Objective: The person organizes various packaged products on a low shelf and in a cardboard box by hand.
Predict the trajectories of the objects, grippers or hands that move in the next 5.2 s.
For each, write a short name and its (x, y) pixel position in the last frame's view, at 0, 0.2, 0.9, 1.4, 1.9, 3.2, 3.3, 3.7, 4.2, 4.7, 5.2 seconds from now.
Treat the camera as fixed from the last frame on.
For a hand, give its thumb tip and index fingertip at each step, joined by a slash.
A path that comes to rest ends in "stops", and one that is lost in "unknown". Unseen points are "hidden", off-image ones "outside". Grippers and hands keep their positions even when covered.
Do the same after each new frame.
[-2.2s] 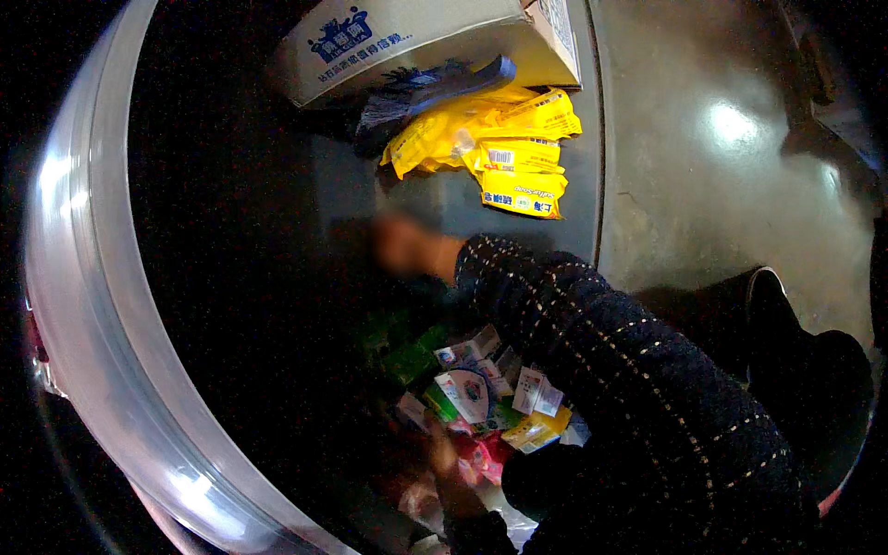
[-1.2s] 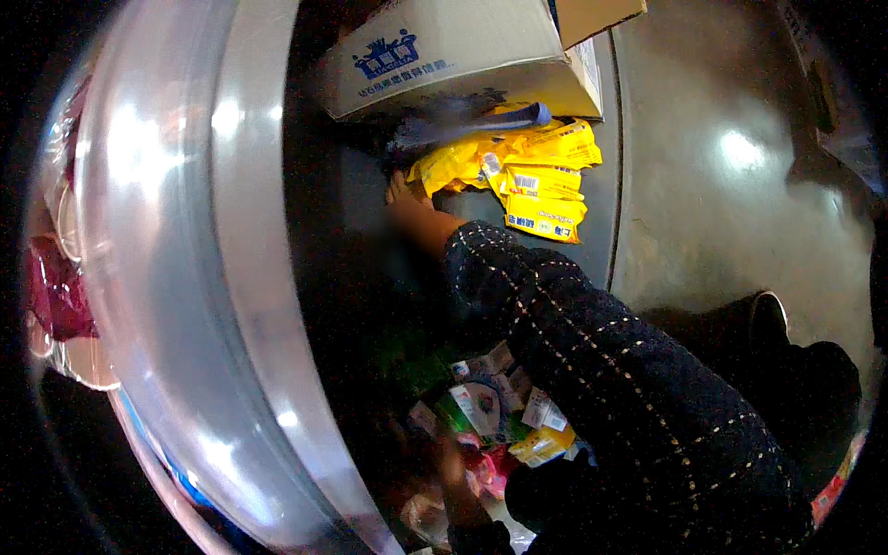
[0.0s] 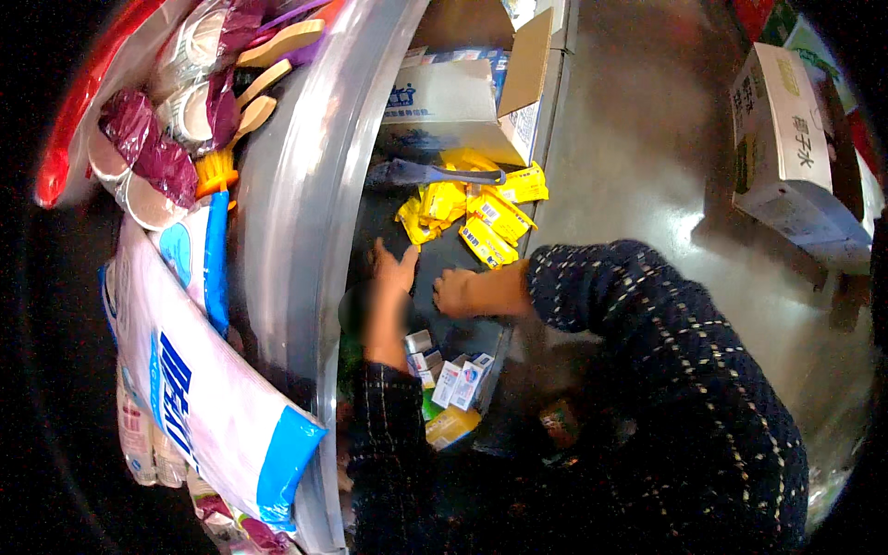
dark cleaning cloth: (465, 327) (524, 316) (537, 212) (521, 262) (460, 311) (585, 280) (579, 281) (575, 293) (564, 286) (552, 278) (493, 221)
blue hand brush: (433, 173) (433, 173) (448, 160) (437, 195) (395, 281) (414, 213) stops
bunch of yellow packets: (472, 208) (475, 208) (468, 226) (462, 262) (437, 329) (415, 288) stops
small white soap box: (469, 383) (469, 383) (469, 383) (469, 383) (469, 383) (573, 354) (544, 345) (357, 372) stops
orange soap box with blue stripe: (559, 423) (559, 423) (559, 423) (559, 423) (559, 423) (559, 423) (559, 423) (559, 423) (539, 386) (512, 335) (482, 332)
left hand: (412, 249)/(376, 238) (452, 216)/(410, 206) (488, 176)/(458, 150) (455, 237)/(446, 214) (384, 324)/(371, 305) (574, 374)/(560, 357) (548, 365)/(529, 354) (357, 380)/(340, 375) (570, 425)/(569, 400) (532, 366)/(500, 328) (447, 278)/(407, 251)
right hand: (454, 308)/(445, 299) (497, 305)/(492, 300) (522, 171)/(518, 158) (513, 226)/(513, 216) (440, 286)/(440, 286) (569, 266)/(562, 249) (562, 266)/(554, 252) (553, 279)/(547, 266) unknown

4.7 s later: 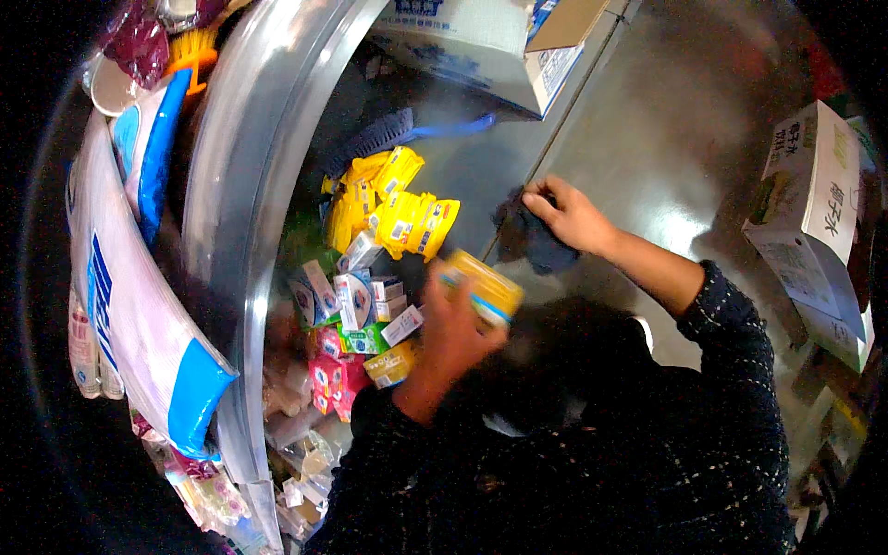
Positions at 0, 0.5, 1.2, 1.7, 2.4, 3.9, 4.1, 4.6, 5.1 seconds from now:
dark cleaning cloth: (541, 239) (494, 161) (445, 167) (399, 135) (373, 100) (641, 149) (684, 265) (699, 276) (724, 295)
blue hand brush: (413, 132) (413, 132) (388, 180) (385, 178) (391, 167) stops
open white cardboard box with blue logo: (486, 49) (486, 49) (486, 49) (486, 49) (486, 49) (526, 62) (609, 149) (726, 281) (734, 255)
orange soap box with blue stripe: (481, 287) (445, 276) (397, 261) stops
left hand: (495, 326)/(471, 276) (427, 209)/(392, 170) (408, 199)/(415, 185) (429, 200)/(415, 172) (418, 220)/(408, 191) (399, 90)/(417, 92) (496, 171)/(494, 162) (681, 258)/(671, 233) (512, 261)/(499, 221)
right hand: (528, 203)/(530, 194) (498, 167)/(486, 150) (443, 159)/(438, 144) (409, 150)/(410, 145) (375, 82)/(382, 72) (646, 142)/(632, 118) (700, 271)/(694, 227) (699, 393)/(706, 382) (738, 308)/(720, 291)

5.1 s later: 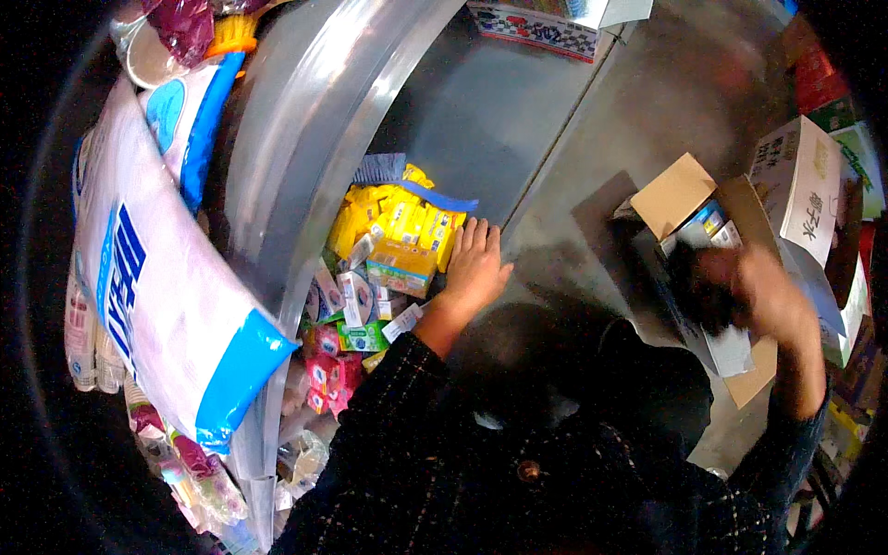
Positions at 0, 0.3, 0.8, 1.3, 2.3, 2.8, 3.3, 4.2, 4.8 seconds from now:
dark cleaning cloth: (705, 287) (464, 169) (544, 84) (491, 62) (393, 75) (425, 29) (449, 55) (614, 103) (551, 180)
left hand: (506, 265)/(494, 227) (485, 255)/(460, 216) (490, 243)/(444, 190) unknown
right hand: (717, 298)/(700, 284) (517, 208)/(478, 198) (537, 70)/(536, 65) (485, 47)/(491, 48) (399, 84)/(394, 79) (425, 28)/(431, 25) (447, 70)/(452, 60) (611, 70)/(613, 68) (572, 139)/(573, 131)

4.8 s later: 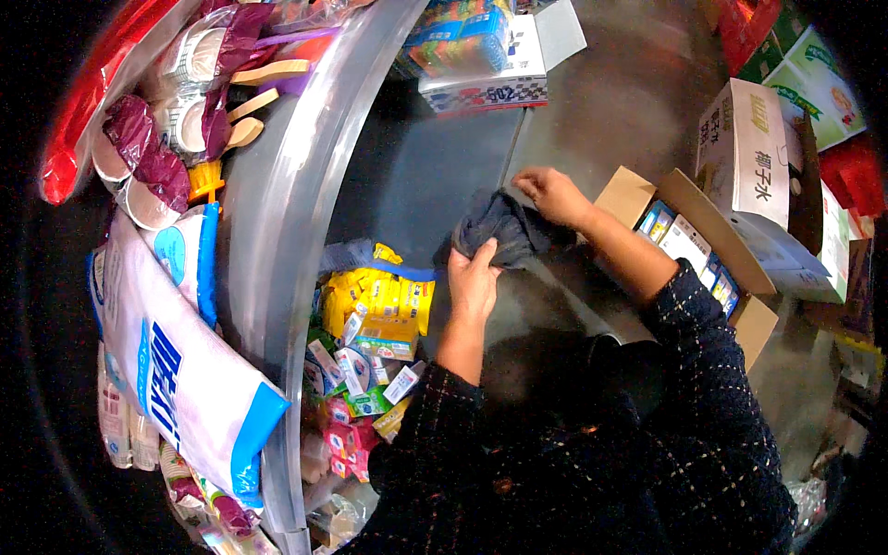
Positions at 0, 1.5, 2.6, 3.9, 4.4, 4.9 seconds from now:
dark cleaning cloth: (502, 230) (500, 157) (380, 215) (629, 196) (617, 125) (665, 231)
open white cardboard box with blue logo: (683, 257) (683, 257) (683, 257) (683, 257) (683, 257) (689, 275)
left hand: (495, 240)/(484, 218) (459, 311)/(431, 271) (467, 311)/(438, 270) (559, 273)/(541, 258) (607, 228)/(595, 243) (626, 240)/(633, 240)
right hand: (513, 187)/(515, 178) (500, 160)/(510, 133) (383, 199)/(381, 195) (604, 177)/(597, 164) (650, 140)/(639, 126) (675, 261)/(673, 236)

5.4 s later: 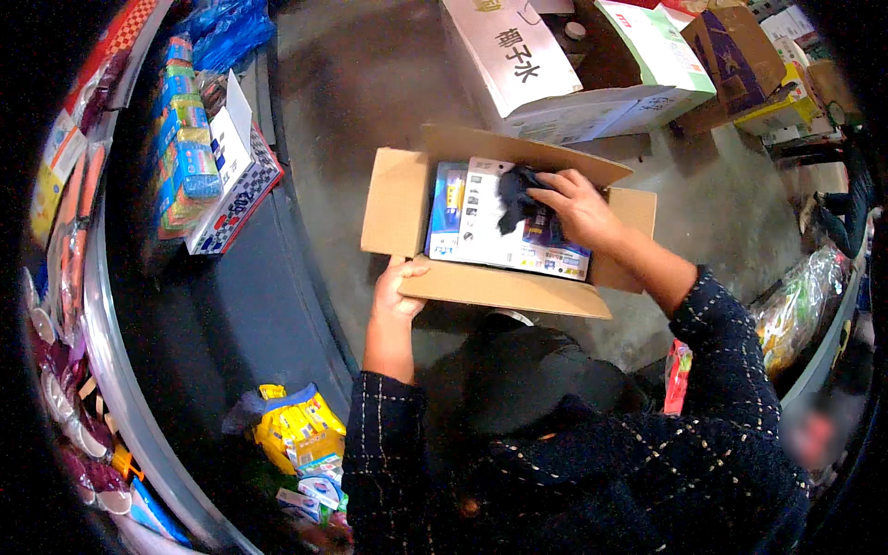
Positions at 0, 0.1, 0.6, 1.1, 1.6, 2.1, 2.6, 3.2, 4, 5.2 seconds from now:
dark cleaning cloth: (518, 197) (570, 222) (617, 246) (475, 161) (323, 242) (267, 275) (184, 320) (167, 365) (233, 311) (351, 301)
open white cardboard box with blue logo: (506, 222) (504, 227) (475, 248) (319, 271) (246, 300) (232, 304) (225, 332) (223, 354) (217, 351) (252, 346)
left hand: (424, 265)/(418, 231) (420, 277)/(413, 243) (402, 314)/(399, 294) (267, 390)/(264, 361) (204, 408)/(198, 386) (243, 387)/(273, 351) (294, 323)/(268, 334) (302, 273)/(277, 266) (254, 377)/(259, 341) (288, 380)/(302, 353)
right hand: (556, 213)/(536, 188) (594, 230)/(577, 219) (589, 219)/(577, 210) (410, 145)/(401, 159) (272, 234)/(268, 237) (217, 247)/(223, 261) (145, 294)/(148, 297) (135, 326)/(134, 319) (166, 269)/(198, 277) (306, 298)/(306, 254)

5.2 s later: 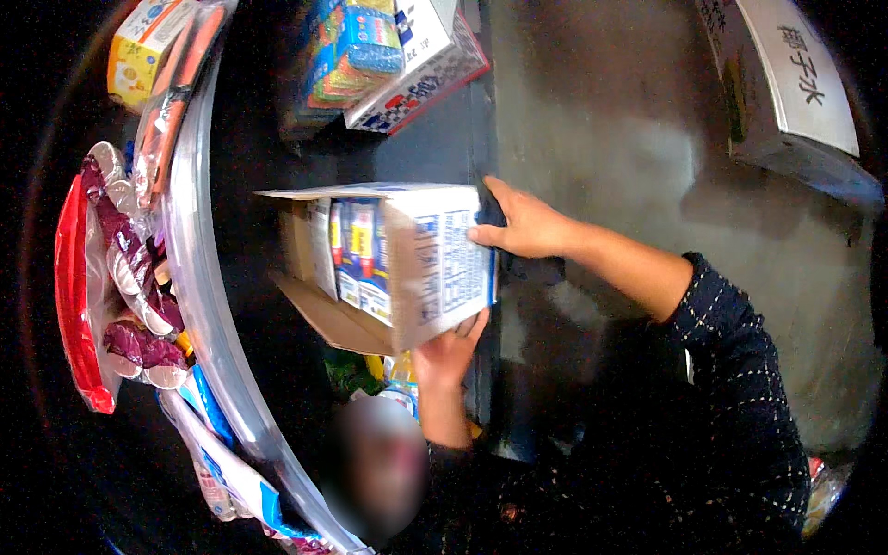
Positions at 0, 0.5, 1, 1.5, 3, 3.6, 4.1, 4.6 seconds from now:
dark cleaning cloth: (520, 257) (510, 209) (351, 123) (510, 286) (456, 277) (494, 300) (540, 328) hidden
blue hand brush: hidden hidden hidden hidden (369, 292) (544, 334) (565, 336) (565, 336)
open white cardboard box with blue logo: (388, 264) (393, 280) (380, 274) (374, 272) (355, 212) stops
bunch of yellow packets: (388, 366) (388, 366) (388, 366) (388, 366) (388, 366) (388, 366) (406, 330) (423, 327)
left hand: (413, 305)/(440, 281) (370, 314)/(394, 288) (382, 298)/(406, 280) (368, 303)/(409, 277) (450, 380)/(404, 378) (459, 380)/(421, 375) (368, 316)/(359, 314) (443, 321)/(398, 304)
right hand: (472, 236)/(487, 181) (463, 168)/(471, 145) (343, 201)/(338, 194) (441, 280)/(404, 194) (422, 312)/(415, 294) (626, 348)/(620, 334) (502, 324)/(499, 300) (391, 277)/(387, 274)

